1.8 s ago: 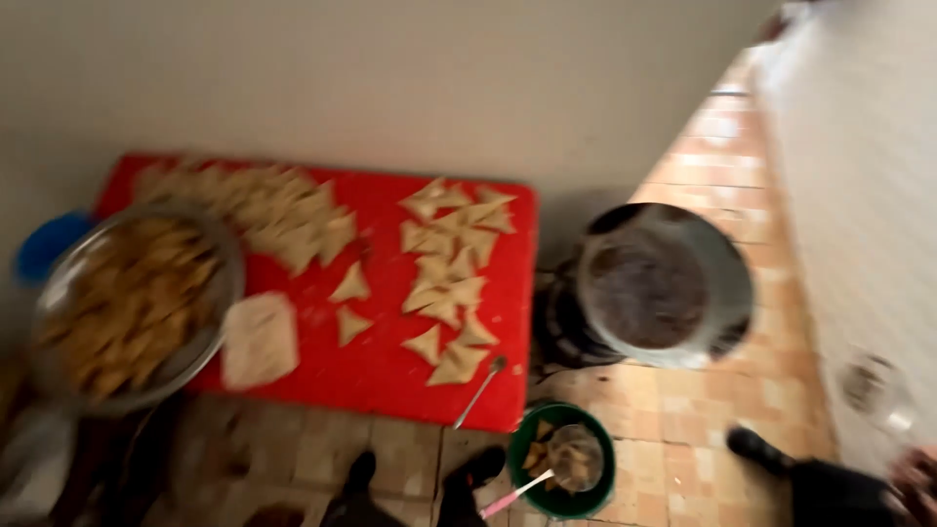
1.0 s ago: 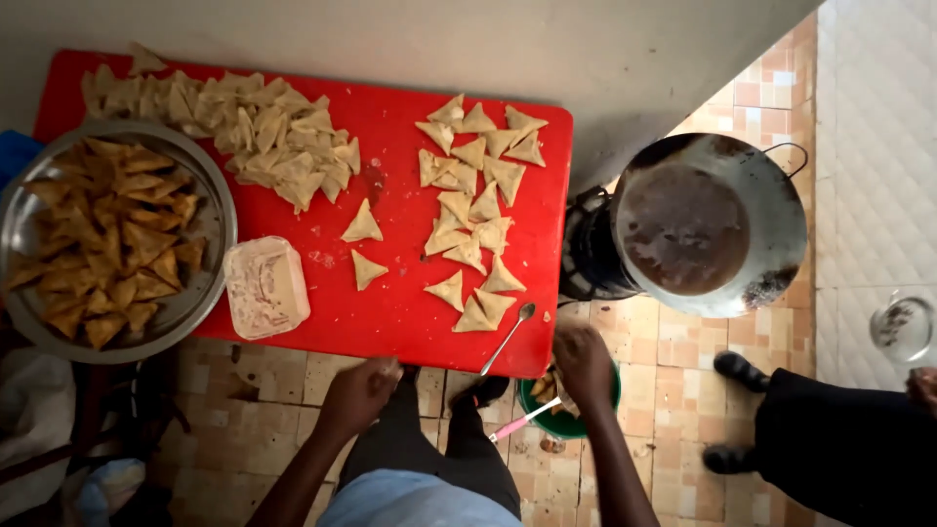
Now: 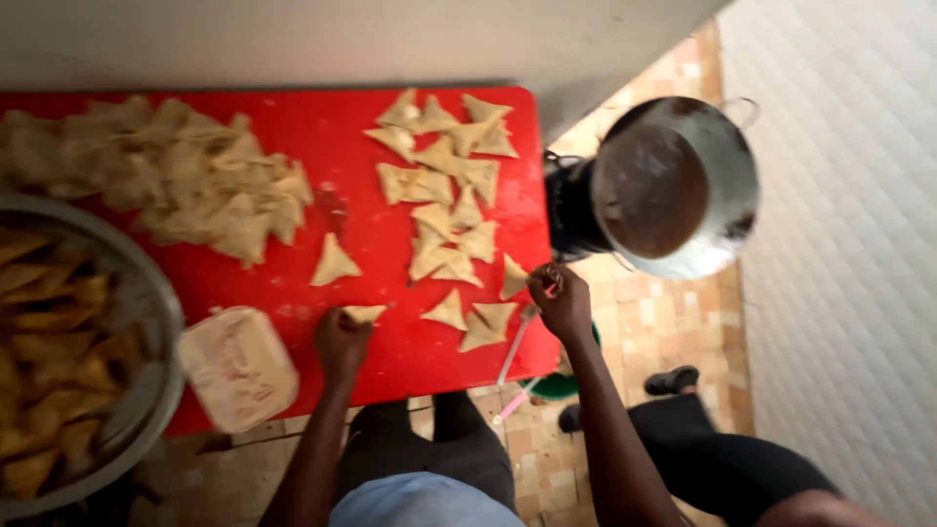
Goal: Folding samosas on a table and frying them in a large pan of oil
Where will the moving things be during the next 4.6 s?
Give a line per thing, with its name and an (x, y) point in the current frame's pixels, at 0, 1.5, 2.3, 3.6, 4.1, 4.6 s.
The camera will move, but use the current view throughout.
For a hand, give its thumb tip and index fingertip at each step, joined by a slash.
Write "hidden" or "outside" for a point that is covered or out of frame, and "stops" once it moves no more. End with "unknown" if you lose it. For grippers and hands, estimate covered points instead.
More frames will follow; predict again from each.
folded samosa: (363, 313) (654, 254) hidden hidden hidden hidden
folded samosa: (514, 277) (640, 234) (640, 234) hidden hidden hidden
folded samosa: (447, 310) (447, 310) (447, 310) (541, 340) (512, 330) (308, 419)
left hand: (367, 325)/(353, 320) (534, 285)/(533, 285) (441, 326)/(432, 300) (541, 345)/(553, 315) (480, 337)/(512, 304) (257, 455)/(288, 403)
right hand: (534, 281)/(536, 279) (673, 263)/(675, 270) (496, 349)/(498, 344) (559, 349)/(561, 329) (538, 364)/(542, 353) (331, 349)/(324, 356)

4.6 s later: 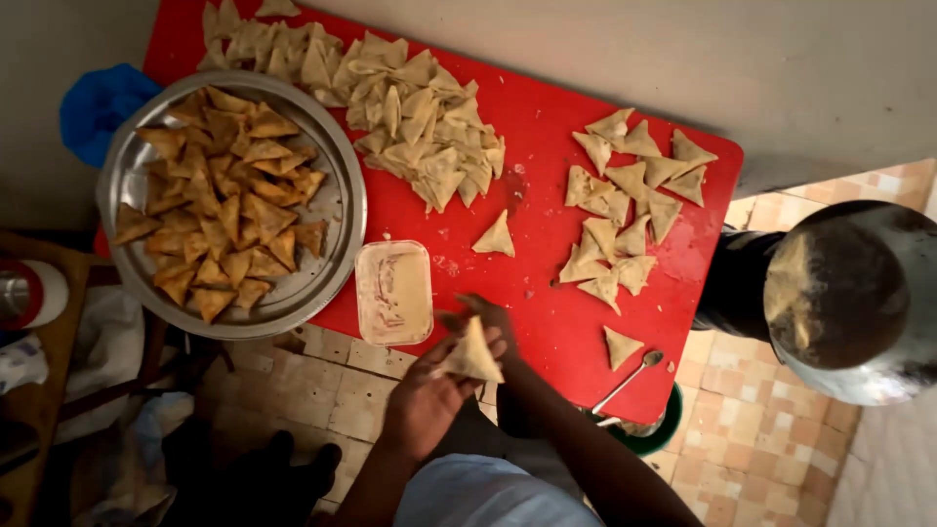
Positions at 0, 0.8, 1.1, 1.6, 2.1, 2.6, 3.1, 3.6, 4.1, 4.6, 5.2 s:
clear plastic tub of flour paste: (394, 293) (459, 285) (452, 288) stops
folded samosa: (473, 354) (391, 316) (395, 303) (465, 298) (534, 308) (572, 312) (706, 329) (862, 366) (818, 348) (818, 348) hidden
folded samosa: (619, 347) (619, 347) (619, 347) (619, 347) (619, 347) (619, 347) (619, 347) (619, 347) (619, 347) (619, 347) (844, 360)
left hand: (438, 364)/(468, 333) (376, 342)/(389, 300) (379, 330)/(390, 286) (434, 302)/(461, 270) (499, 306)/(525, 278) (525, 303)/(560, 286) (658, 301)/(688, 312) (729, 319)/(711, 327) (552, 356)/(559, 361) (568, 299)/(562, 298) (556, 278)/(546, 257)
right hand: (461, 305)/(455, 309) (447, 316)/(457, 273) (473, 327)/(468, 306) (502, 351)/(474, 317) (570, 352)/(537, 323) (624, 366)/(621, 334) (712, 362)/(761, 349) (854, 370)/(910, 347) (777, 367)/(791, 365) (643, 349)/(643, 319) (862, 375)/(894, 365)

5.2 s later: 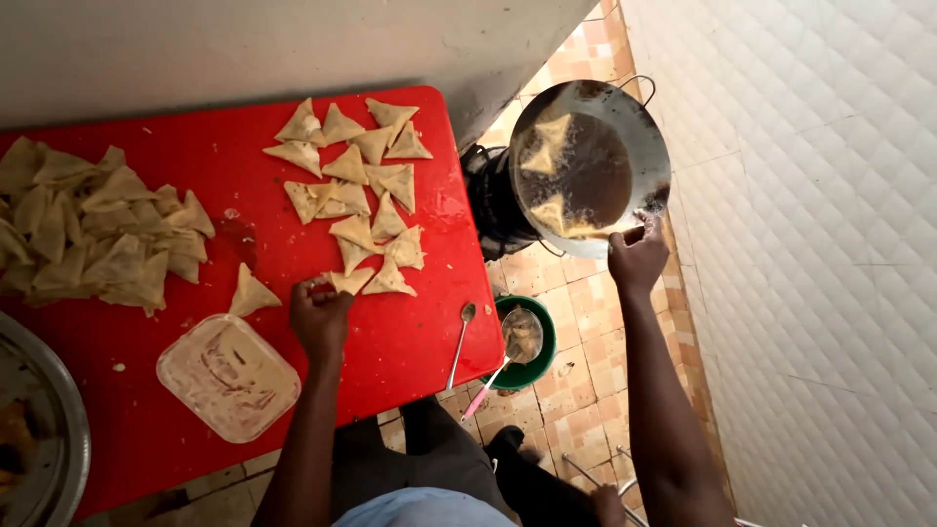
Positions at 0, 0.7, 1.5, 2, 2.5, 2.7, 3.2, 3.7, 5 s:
folded samosa: (250, 294) (250, 294) (250, 294) (260, 294) (285, 289) (349, 304) (621, 200) stops
folded samosa: (350, 281) (446, 309) (585, 244) hidden hidden hidden hidden hidden hidden
folded samosa: (388, 280) (388, 280) (388, 280) (388, 280) (388, 280) (388, 280) (388, 280) (388, 280) (477, 289)
left hand: (343, 299)/(322, 284) (429, 331)/(409, 294) (406, 387)/(401, 373) (256, 292)/(239, 268) (299, 279)/(290, 264) (356, 286)/(357, 265) (438, 306)/(440, 307) (380, 382)/(387, 380) (413, 301)/(402, 285)
right hand: (617, 236)/(631, 216) (477, 323)/(490, 292) (603, 241)/(605, 231) (418, 301)/(420, 279) (399, 307)/(399, 281) (392, 312)/(398, 280) (553, 273)/(557, 270) (578, 246)/(576, 237) (492, 285)/(498, 279)

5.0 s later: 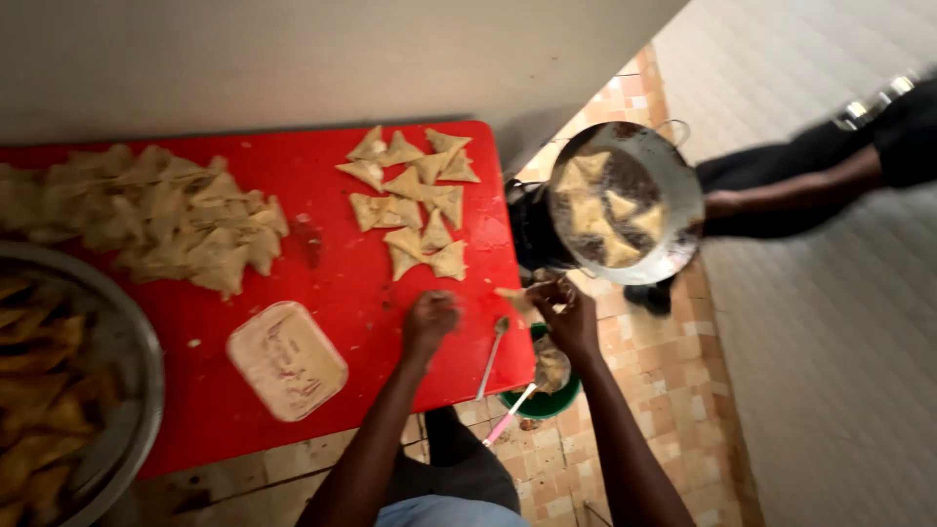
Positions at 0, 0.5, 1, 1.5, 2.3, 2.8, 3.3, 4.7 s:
folded samosa: (517, 299) (610, 254) (604, 246) (604, 246) hidden hidden hidden hidden
folded samosa: (448, 261) (448, 261) (449, 268) (478, 279) (196, 396) (190, 384) (297, 362) (606, 264)
left hand: (454, 311)/(445, 297) (433, 269)/(434, 243) (435, 269)/(439, 261) (481, 289)/(478, 278) (193, 394)/(201, 379) (185, 378)/(196, 408) (291, 345)/(317, 336) (566, 246)/(568, 269)
right hand: (530, 298)/(535, 293) (616, 257)/(620, 241) (513, 310)/(512, 293) (500, 290)/(515, 260) (299, 389)/(299, 377) (324, 374)/(308, 370) (349, 366)/(305, 362) (625, 271)/(627, 253)

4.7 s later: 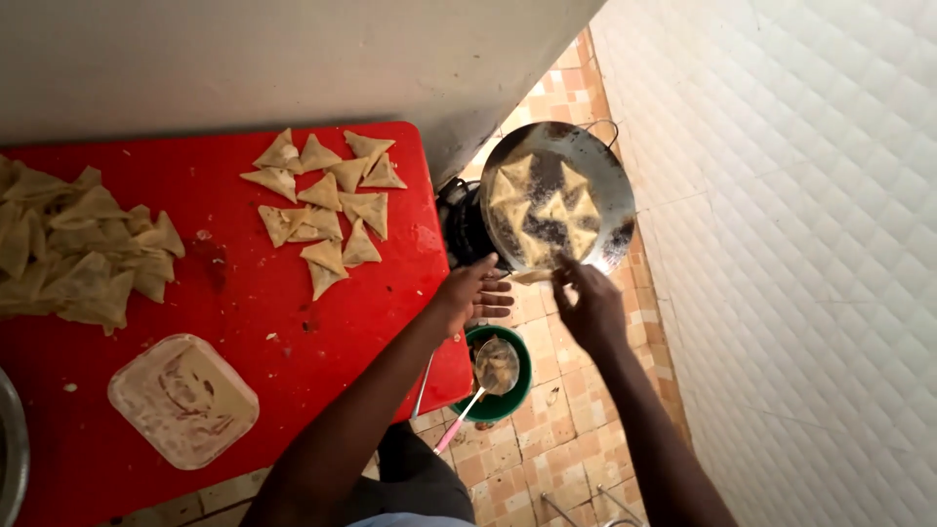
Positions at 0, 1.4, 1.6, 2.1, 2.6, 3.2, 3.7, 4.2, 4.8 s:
folded samosa: (322, 278) (323, 286) (364, 297) (559, 264) hidden hidden hidden hidden hidden
folded samosa: (325, 255) (325, 255) (325, 255) (324, 262) (382, 303) (466, 317) (536, 290) hidden hidden
left hand: (495, 255)/(502, 277) (287, 296)/(297, 301) (312, 262)/(302, 261) (320, 266)/(312, 268) (378, 302)/(370, 286) (466, 316)/(463, 295) (457, 326)/(454, 301) (340, 395)/(343, 381) (281, 288)/(277, 288)
right hand: (555, 281)/(556, 262) (331, 290)/(332, 260) (374, 302)/(380, 275) (567, 270)/(577, 251) (582, 278)/(580, 267) (484, 333)/(496, 298) (537, 288)/(549, 275) (505, 280)/(500, 264) (367, 255)/(380, 233)

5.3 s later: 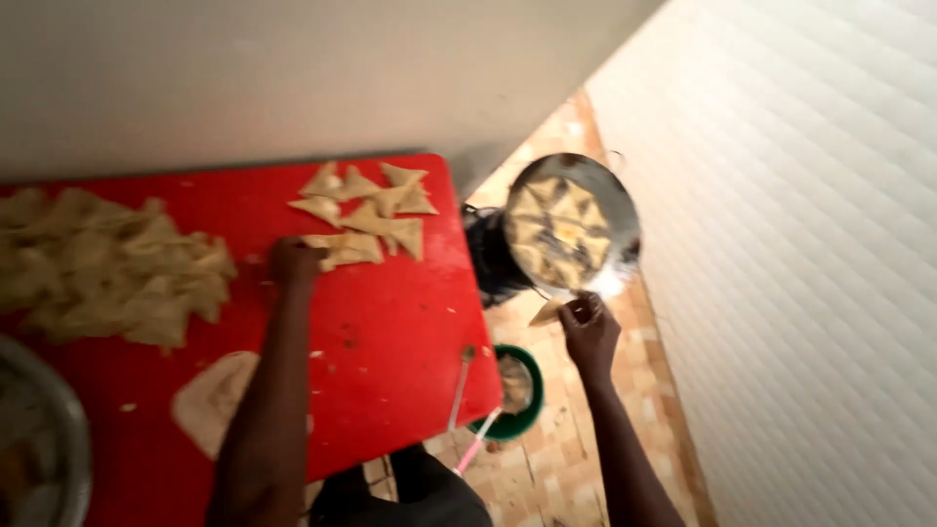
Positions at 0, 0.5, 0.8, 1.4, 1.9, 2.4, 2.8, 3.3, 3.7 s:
folded samosa: (549, 312) (602, 278) (588, 283) hidden hidden hidden hidden hidden hidden
folded samosa: (321, 250) (323, 270) (383, 296) (503, 328) (499, 327) (572, 294) (573, 284) hidden hidden
left hand: (324, 248)/(302, 236) (325, 281)/(305, 275) (378, 306)/(373, 297) (491, 341)/(489, 318) (456, 310)/(476, 289) (445, 348)/(453, 330) (391, 393)/(403, 374) (364, 384)/(379, 368) (348, 331)/(357, 326)
right hand: (561, 307)/(574, 291) (614, 277)/(628, 270) (614, 288)/(620, 285) (514, 334)/(530, 305) (516, 350)/(527, 333) (585, 305)/(593, 291) (582, 285)/(584, 274) (411, 255)/(433, 234) (420, 247)/(436, 228)

